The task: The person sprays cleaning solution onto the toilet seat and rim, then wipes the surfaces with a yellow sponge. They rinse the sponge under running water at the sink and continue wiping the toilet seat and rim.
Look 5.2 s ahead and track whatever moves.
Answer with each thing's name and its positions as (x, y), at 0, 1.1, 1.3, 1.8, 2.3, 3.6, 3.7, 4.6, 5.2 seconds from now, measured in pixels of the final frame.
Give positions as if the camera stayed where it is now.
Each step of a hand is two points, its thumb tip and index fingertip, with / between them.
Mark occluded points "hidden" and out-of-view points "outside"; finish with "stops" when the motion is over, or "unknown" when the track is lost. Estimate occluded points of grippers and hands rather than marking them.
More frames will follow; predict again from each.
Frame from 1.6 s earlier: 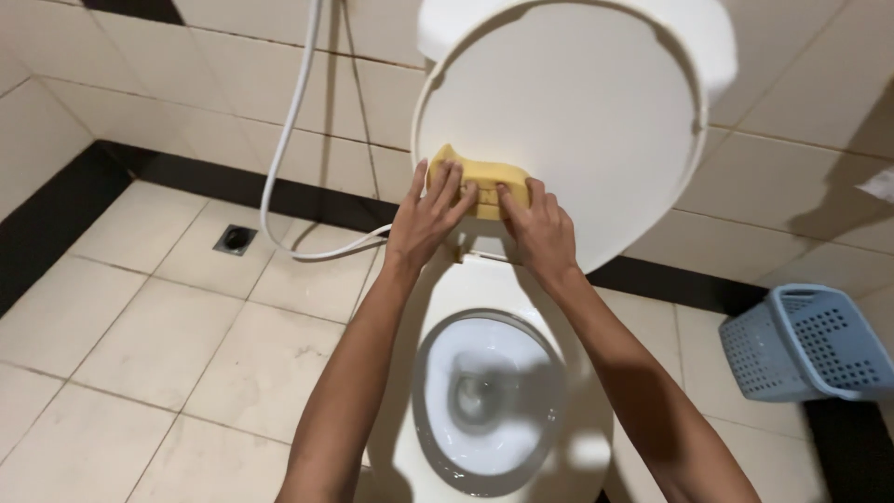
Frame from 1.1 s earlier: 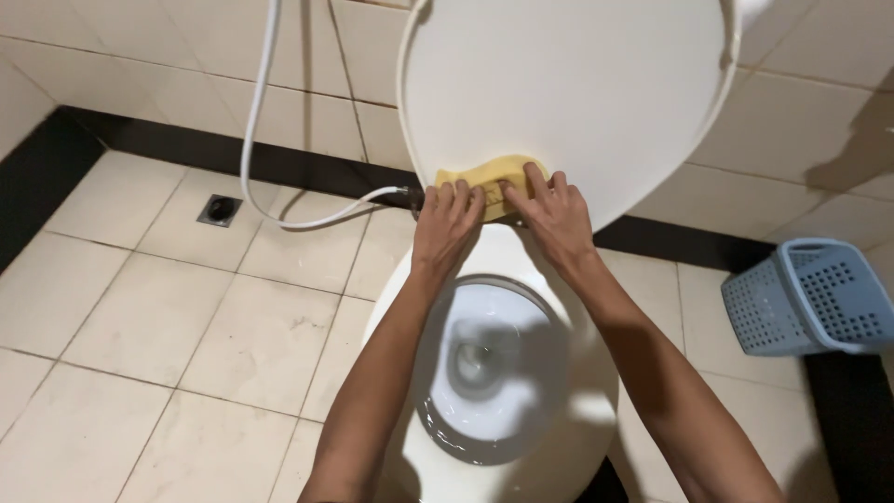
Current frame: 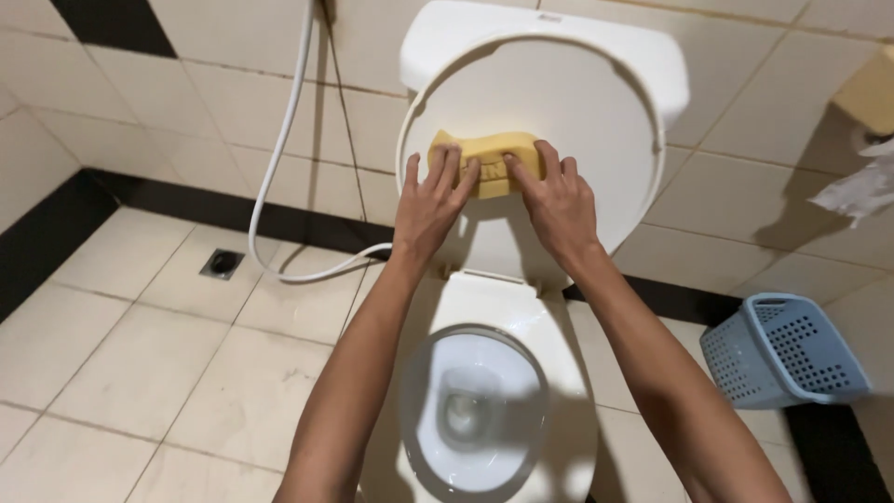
yellow sponge: (487, 162) (491, 291) (499, 297) (538, 318) (549, 319) (372, 406) (367, 420) outside outside
left hand: (451, 191)/(471, 158) (464, 324)/(469, 284) (474, 333)/(476, 291) (510, 346)/(514, 314) (509, 324)/(531, 307) (351, 445)/(351, 406) (345, 463)/(345, 420) outside outside
right hand: (533, 187)/(511, 157) (515, 314)/(502, 276) (518, 317)/(510, 282) (549, 341)/(554, 309) (566, 353)/(567, 316) (396, 419)/(393, 384) (397, 430)/(389, 397) outside/(478, 499) outside

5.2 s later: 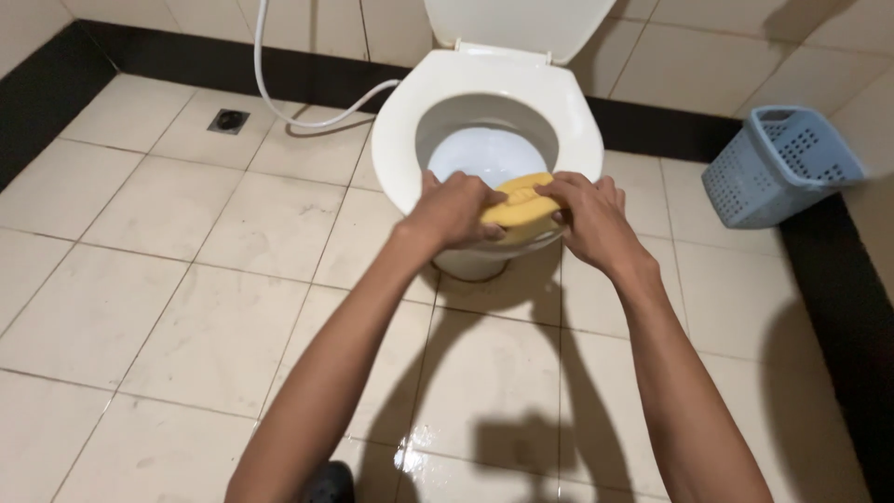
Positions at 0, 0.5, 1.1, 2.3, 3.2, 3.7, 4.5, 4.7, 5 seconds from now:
yellow sponge: (522, 208) (526, 202) (589, 170) (437, 91) (541, 96) (491, 96) (393, 143) (402, 166) (440, 195)
left hand: (498, 241)/(503, 205) (500, 239)/(506, 186) (542, 193)/(572, 153) (411, 110)/(422, 76) (508, 114)/(526, 87) (459, 105)/(478, 84) (367, 175)/(379, 138) (371, 196)/(386, 159) (415, 230)/(423, 190)
right hand: (567, 225)/(541, 194) (558, 218)/(544, 189) (606, 191)/(609, 158) (462, 113)/(454, 80) (564, 113)/(558, 83) (513, 117)/(509, 85) (421, 156)/(410, 133) (434, 181)/(419, 153) (480, 206)/(456, 184)

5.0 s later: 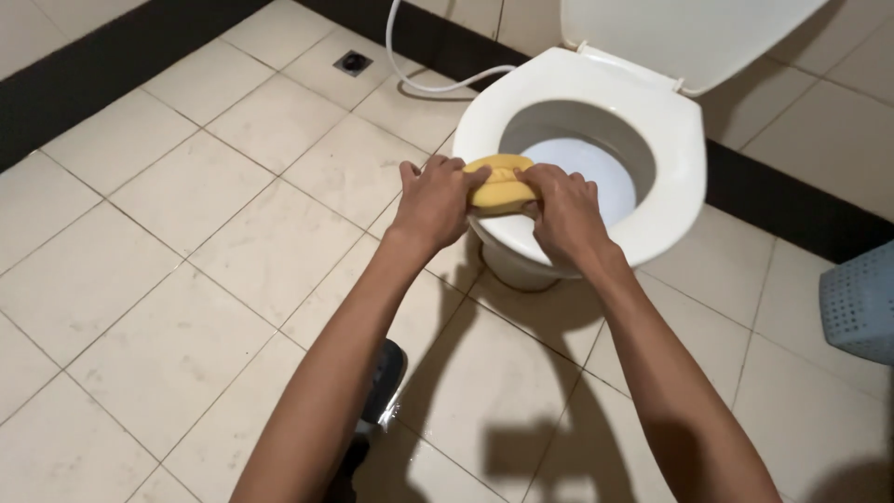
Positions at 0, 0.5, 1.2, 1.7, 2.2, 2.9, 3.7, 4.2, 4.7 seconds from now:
yellow sponge: (500, 183) (584, 229) (684, 167) (652, 113) (562, 82) (534, 87) (567, 127) (589, 148) (586, 146)
left hand: (463, 209)/(485, 173) (541, 250)/(569, 220) (636, 172)/(664, 152) (603, 120)/(645, 91) (524, 86)/(552, 63) (497, 100)/(520, 72) (526, 143)/(552, 105) (570, 188)/(569, 113) (555, 152)/(572, 131)
right hand: (537, 207)/(520, 178) (620, 251)/(607, 221) (713, 191)/(712, 158) (670, 145)/(678, 110) (581, 114)/(584, 78) (541, 115)/(553, 84) (579, 156)/(592, 114) (601, 174)/(620, 126) (616, 162)/(606, 134)

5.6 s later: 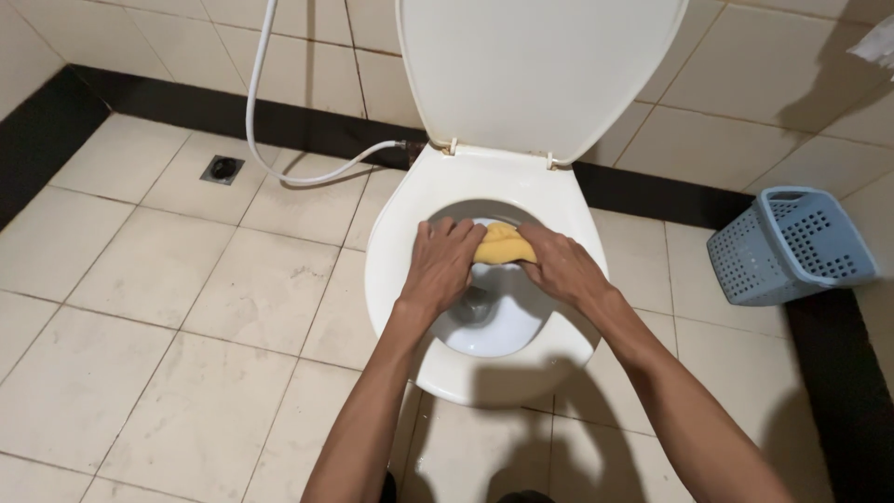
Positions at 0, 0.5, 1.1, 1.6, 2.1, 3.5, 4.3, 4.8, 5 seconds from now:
yellow sponge: (503, 245) (507, 244) (509, 251) (524, 149) hidden outside outside outside outside
left hand: (463, 260)/(482, 230) (467, 256)/(486, 232) (472, 269)/(494, 228) (480, 188)/(499, 107) unknown
right hand: (523, 261)/(521, 242) (529, 257)/(517, 238) (529, 265)/(523, 243) (539, 181)/(559, 113) unknown

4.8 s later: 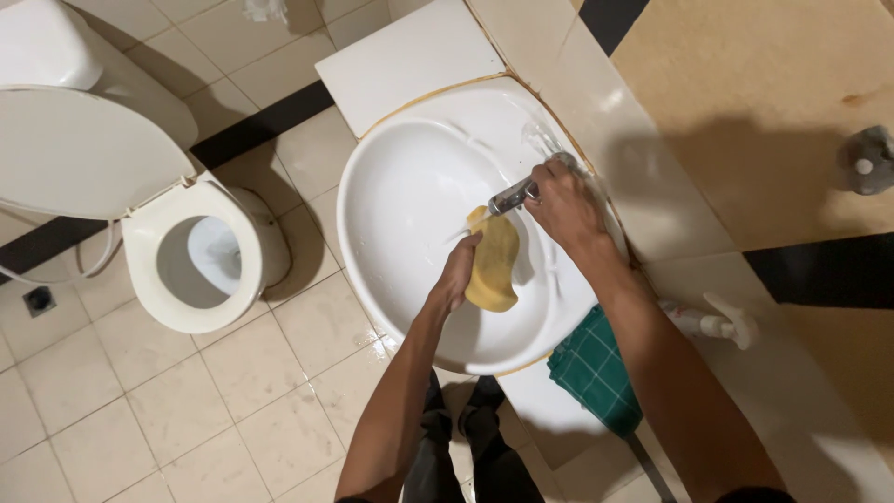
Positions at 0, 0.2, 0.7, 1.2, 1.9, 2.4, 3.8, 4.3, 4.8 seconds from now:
yellow sponge: (492, 260) (487, 261) (481, 255) (469, 241) (437, 223) (438, 226) (485, 209) (498, 212) (497, 213)
left hand: (478, 234)/(496, 239) (472, 236)/(492, 242) (462, 231)/(485, 237) (453, 242)/(421, 215) (425, 232)/(396, 218) (427, 237)/(400, 224) (470, 209)/(450, 188) (481, 211)/(473, 180) (482, 210)/(471, 187)
right hand: (529, 201)/(538, 184) (532, 204)/(541, 175) (501, 259)/(509, 246) (499, 254)/(507, 242) (469, 227)/(472, 215) (471, 230)/(471, 218) (506, 231)/(524, 214) (514, 238)/(535, 232) (514, 239)/(533, 234)

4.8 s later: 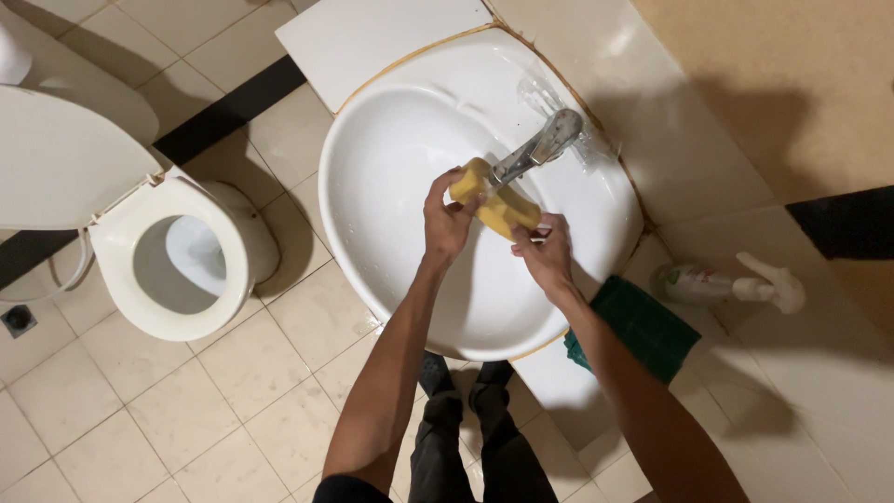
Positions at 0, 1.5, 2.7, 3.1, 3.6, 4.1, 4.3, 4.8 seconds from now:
yellow sponge: (494, 200) (443, 198) (514, 207) (473, 198) (477, 202) (514, 210) (513, 211) (471, 200)
left hand: (478, 198)/(465, 174) (416, 219)/(407, 178) (484, 219)/(493, 172) (450, 211)/(442, 174) (457, 210)/(451, 185) (485, 214)/(493, 177) (487, 214)/(496, 181) (467, 220)/(430, 172)
right hand: (515, 226)/(534, 218) (468, 218)/(486, 187) (518, 227)/(540, 191) (492, 207)/(507, 179) (492, 210)/(509, 191) (511, 221)/(531, 197) (511, 223)/(531, 199) (480, 216)/(505, 183)

